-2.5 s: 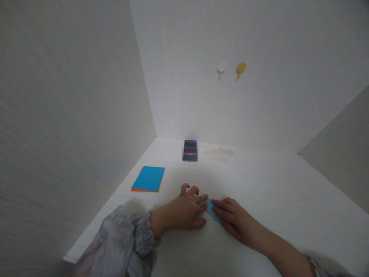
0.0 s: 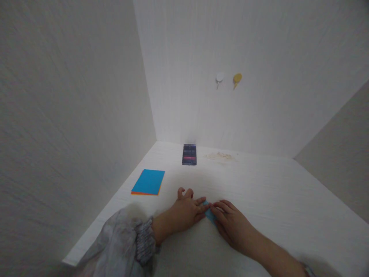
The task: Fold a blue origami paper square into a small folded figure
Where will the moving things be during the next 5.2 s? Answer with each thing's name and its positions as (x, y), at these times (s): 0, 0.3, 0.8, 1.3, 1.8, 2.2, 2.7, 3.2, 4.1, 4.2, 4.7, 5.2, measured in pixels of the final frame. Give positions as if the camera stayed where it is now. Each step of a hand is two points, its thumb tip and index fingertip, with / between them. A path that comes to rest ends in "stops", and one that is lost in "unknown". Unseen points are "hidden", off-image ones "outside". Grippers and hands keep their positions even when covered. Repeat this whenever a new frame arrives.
left hand: (207, 215)/(213, 205) (204, 213)/(210, 207) (207, 221)/(209, 215) (207, 218)/(208, 212) (206, 211)/(205, 208) (207, 210)/(203, 211) (206, 212)/(205, 213) (206, 209)/(205, 210) (203, 204)/(202, 205) stops

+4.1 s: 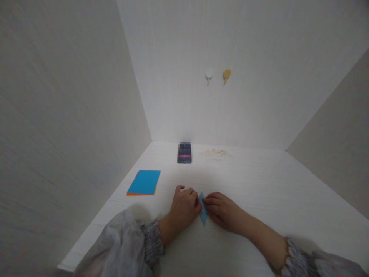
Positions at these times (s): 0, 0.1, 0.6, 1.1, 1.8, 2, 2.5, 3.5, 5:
left hand: (199, 199)/(198, 201) (199, 200)/(198, 201) (199, 199)/(197, 200) (199, 200)/(198, 201) (200, 205)/(202, 203) (202, 207)/(204, 203) (202, 210)/(203, 205) (198, 216)/(206, 206) (199, 216)/(206, 207)
right hand: (208, 212)/(201, 210) (208, 212)/(202, 210) (209, 213)/(202, 211) (209, 212)/(202, 211) (209, 212)/(202, 211) (209, 213)/(202, 211) (209, 213)/(202, 210) (212, 213)/(203, 208) (209, 206)/(201, 194)

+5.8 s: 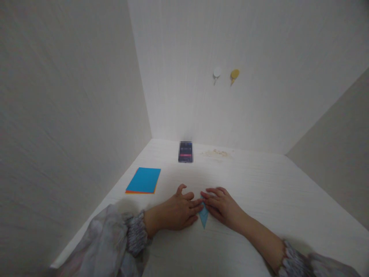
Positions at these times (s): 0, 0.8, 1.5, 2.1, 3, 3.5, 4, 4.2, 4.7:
left hand: (199, 218)/(206, 208) (198, 218)/(206, 210) (198, 216)/(207, 209) (197, 217)/(206, 214) (201, 216)/(204, 208) (202, 208)/(203, 207) (200, 205)/(200, 202) stops
right hand: (208, 207)/(202, 203) (208, 206)/(201, 203) (214, 214)/(207, 212) (208, 212)/(202, 198) (207, 214)/(201, 212) (207, 208)/(202, 209) (207, 205)/(205, 206) (207, 205)/(205, 205) (207, 210)/(201, 206)

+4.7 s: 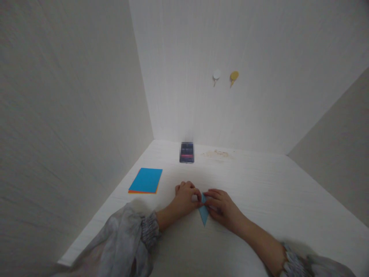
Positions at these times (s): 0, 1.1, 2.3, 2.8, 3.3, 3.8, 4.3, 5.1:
left hand: (203, 205)/(201, 200) (203, 205)/(200, 201) (202, 205)/(202, 201) (202, 210)/(202, 203) (204, 213)/(203, 210) (202, 210)/(202, 199) (202, 211)/(202, 197) (202, 208)/(203, 196)
right hand: (209, 209)/(203, 206) (212, 214)/(204, 209) (209, 210)/(206, 202) (209, 209)/(208, 205) (211, 213)/(208, 211) (210, 211)/(208, 206) (211, 203)/(207, 197) (208, 198)/(210, 201)

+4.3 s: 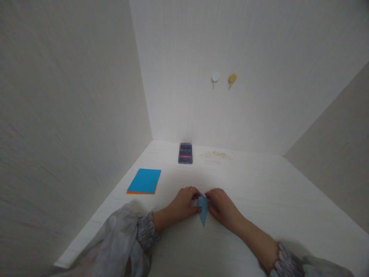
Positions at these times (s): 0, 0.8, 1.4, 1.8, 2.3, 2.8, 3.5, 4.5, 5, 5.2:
left hand: (200, 211)/(200, 197) (200, 208)/(201, 196) (200, 205)/(201, 192) (197, 200)/(199, 190) (197, 203)/(201, 193) (197, 203)/(200, 196) (196, 203)/(200, 201) (203, 212)/(202, 202) (203, 211)/(201, 205) (203, 211)/(201, 207)
right hand: (209, 204)/(205, 198) (206, 199)/(208, 202) (206, 197)/(209, 202) (207, 199)/(207, 198) (208, 199)/(208, 200) (208, 200)/(207, 198) (204, 211)/(203, 203) (206, 208)/(203, 202) (205, 207)/(203, 207) (206, 208)/(203, 208)

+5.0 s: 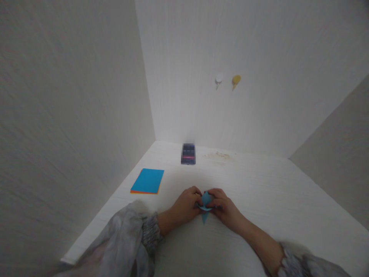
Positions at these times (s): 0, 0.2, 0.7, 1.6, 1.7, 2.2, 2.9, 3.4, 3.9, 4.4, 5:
left hand: (206, 214)/(204, 207) (206, 213)/(203, 208) (197, 207)/(200, 198) (201, 206)/(201, 202) (202, 207)/(202, 207) (198, 220)/(209, 211) (197, 234)/(209, 210) (197, 238)/(209, 211) (198, 242)/(209, 211) unknown
right hand: (208, 209)/(206, 209) (209, 210)/(205, 210) (212, 212)/(204, 210) (210, 215)/(203, 214) (210, 215)/(202, 214) (211, 215)/(204, 215) (213, 219)/(204, 217) (214, 221)/(205, 220) (214, 220)/(206, 221) (216, 219)/(206, 224) (214, 210)/(206, 206)

